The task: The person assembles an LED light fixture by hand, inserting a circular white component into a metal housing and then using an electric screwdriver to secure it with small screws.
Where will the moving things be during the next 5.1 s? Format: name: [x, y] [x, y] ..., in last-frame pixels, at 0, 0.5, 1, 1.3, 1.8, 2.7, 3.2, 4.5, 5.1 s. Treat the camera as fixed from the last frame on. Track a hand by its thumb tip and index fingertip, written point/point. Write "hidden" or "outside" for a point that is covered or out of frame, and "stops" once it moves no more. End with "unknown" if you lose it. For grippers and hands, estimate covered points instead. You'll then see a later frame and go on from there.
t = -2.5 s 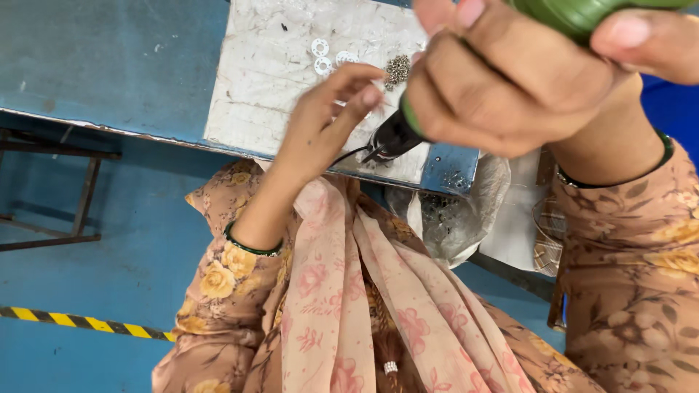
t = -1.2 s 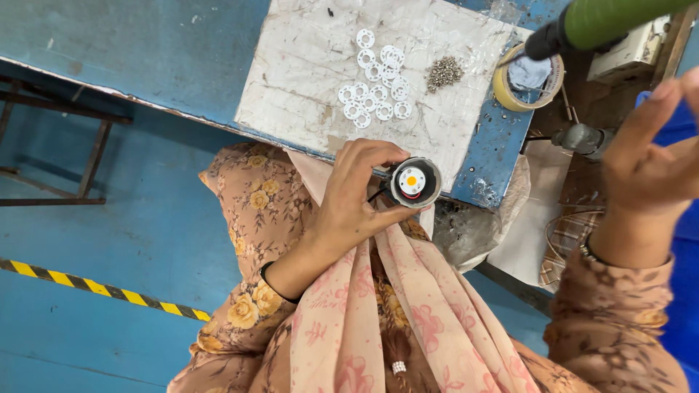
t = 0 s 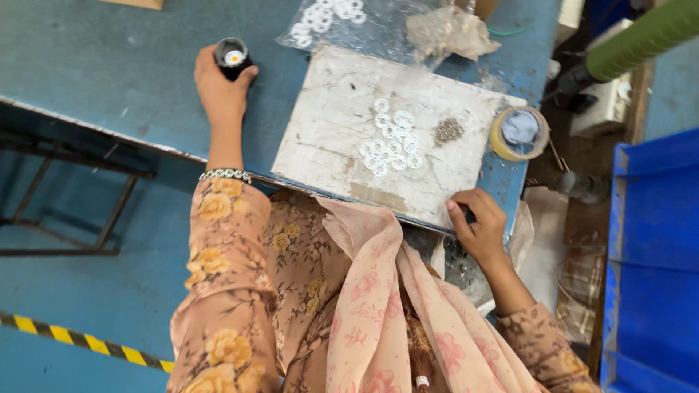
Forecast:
black cylindrical LED housing with cable: [232, 58] [246, 70] stops
black cylindrical LED housing with cable: hidden hidden hidden hidden hidden [422, 195] [412, 194] [378, 188] [407, 212]
pile of white plastic rings: [390, 142] [390, 142] [390, 142] [390, 142] [390, 142] [359, 90] [376, 110] stops
left hand: [256, 72]/[225, 51] [214, 38]/[204, 43] [291, 128]/[283, 115] [318, 135]/[313, 121] [349, 142]/[344, 127] [370, 102]/[368, 93] [404, 227]/[421, 170] [393, 190]/[382, 167] [403, 222]/[401, 194]

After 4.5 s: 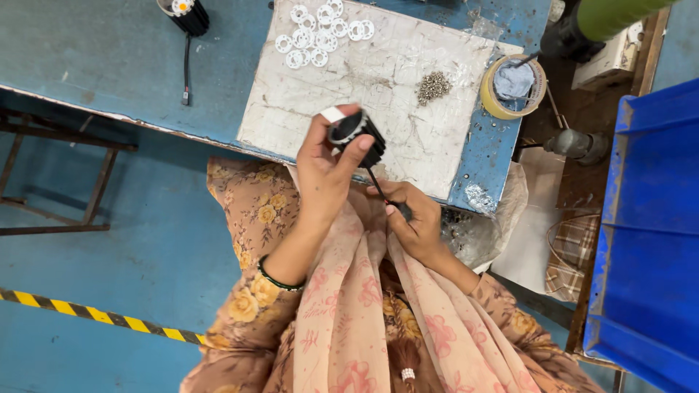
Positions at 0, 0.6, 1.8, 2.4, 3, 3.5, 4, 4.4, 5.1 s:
black cylindrical LED housing with cable: [357, 139] [393, 163] [403, 164] [396, 167] [399, 168] [394, 174] stops
white plastic ring holder: hidden hidden hidden hidden [337, 37] [396, 157] [398, 159] [397, 159] [399, 165]
left hand: [372, 140]/[358, 113] [390, 175]/[386, 144] [399, 148]/[394, 139] [360, 105]/[364, 90] [355, 44]/[344, 28] [390, 158]/[392, 150] [393, 157]/[391, 146] [392, 169]/[388, 155] [390, 175]/[390, 163]
right hand: [388, 202]/[388, 199] [411, 163]/[405, 141] [412, 147]/[413, 137] [408, 157]/[407, 156] [411, 159]/[415, 150] [409, 161]/[411, 153] [403, 166]/[405, 154] [405, 162]/[406, 152] [406, 163]/[409, 157]

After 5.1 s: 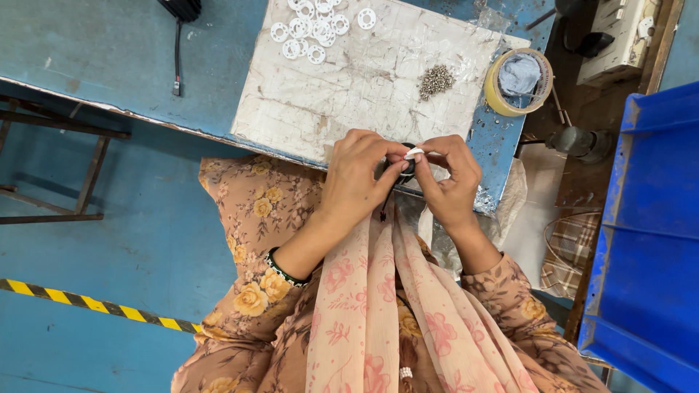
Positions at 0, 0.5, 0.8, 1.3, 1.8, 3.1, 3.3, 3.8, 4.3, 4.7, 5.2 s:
white plastic ring holder: [413, 154] [405, 151] [407, 157] [403, 175] [407, 175] [404, 175] [405, 172] stops
thin paste applicator stick: [522, 96] [522, 96] [522, 96] [522, 96] [522, 96] [522, 96] [522, 96] [525, 90] [531, 90] [540, 80] [538, 86]
left hand: [403, 164]/[403, 152] [401, 154]/[393, 150] [399, 161]/[392, 154] [395, 172]/[392, 174] [399, 171]/[394, 174] [393, 170]/[394, 170] [393, 167]/[397, 167] stops
right hand: [419, 152]/[422, 146] [411, 161]/[414, 154] [416, 162]/[419, 156] [414, 171]/[420, 172] [413, 169]/[415, 172] [412, 181]/[425, 169] [523, 130]/[535, 122] [532, 87]/[536, 84] [536, 87]/[537, 84] [560, 76]/[562, 78] [558, 80]/[565, 75]

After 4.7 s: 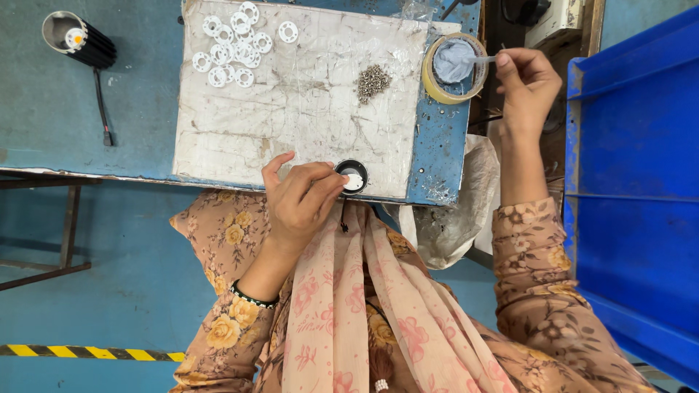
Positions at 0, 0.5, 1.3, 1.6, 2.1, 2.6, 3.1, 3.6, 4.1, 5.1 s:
thin paste applicator stick: [482, 60] [480, 67] [435, 132] [382, 178] [376, 182] [374, 190] [372, 190] [373, 179] [374, 179] [420, 143]
right hand: [500, 53]/[504, 54] [498, 58]/[504, 52] [457, 127]/[459, 122] [406, 173]/[407, 166] [398, 180]/[399, 173] [400, 187]/[398, 190] [410, 194]/[399, 189] [404, 174]/[402, 177] [404, 175]/[402, 177] [440, 144]/[442, 138]

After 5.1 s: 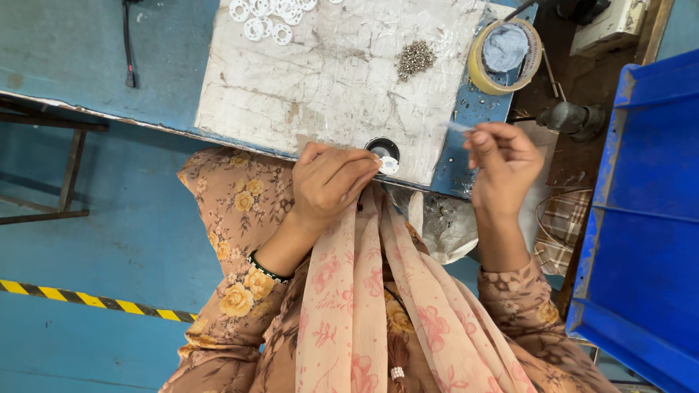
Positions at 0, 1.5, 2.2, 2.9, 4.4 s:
black cylindrical LED housing with cable: [381, 154] [387, 165] [386, 165] [386, 167] [382, 171]
thin paste applicator stick: [459, 128] [512, 77] stops
left hand: [378, 163]/[371, 164] [382, 164]/[376, 155] [379, 157]/[381, 142] [380, 161]/[379, 151] [382, 196]/[378, 159]
right hand: [477, 132]/[480, 127] [401, 165]/[407, 155] [402, 159]/[400, 144] [385, 186]/[395, 150] [384, 188]/[388, 173]

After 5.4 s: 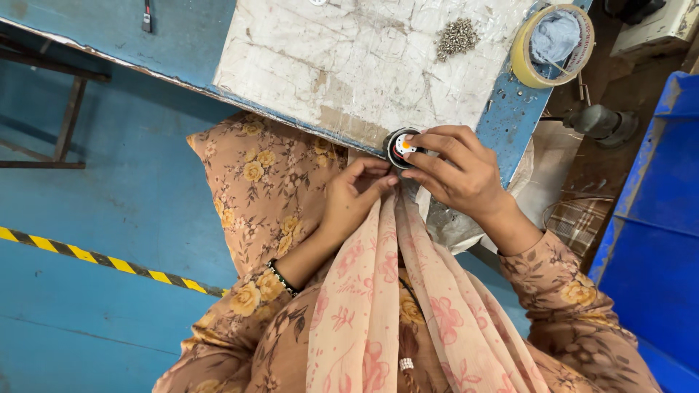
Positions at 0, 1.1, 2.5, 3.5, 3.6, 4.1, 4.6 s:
left hand: [391, 178]/[388, 167] [383, 172]/[383, 163] [374, 172]/[377, 160] [380, 164]/[394, 159] [383, 161]/[391, 160] [385, 165]/[388, 164] [384, 172]/[394, 164]
right hand: [404, 172]/[412, 154] [404, 174]/[408, 159] [404, 177]/[407, 162] [396, 181]/[422, 145] [390, 184]/[420, 132] [389, 177]/[410, 130] [389, 177]/[407, 131]

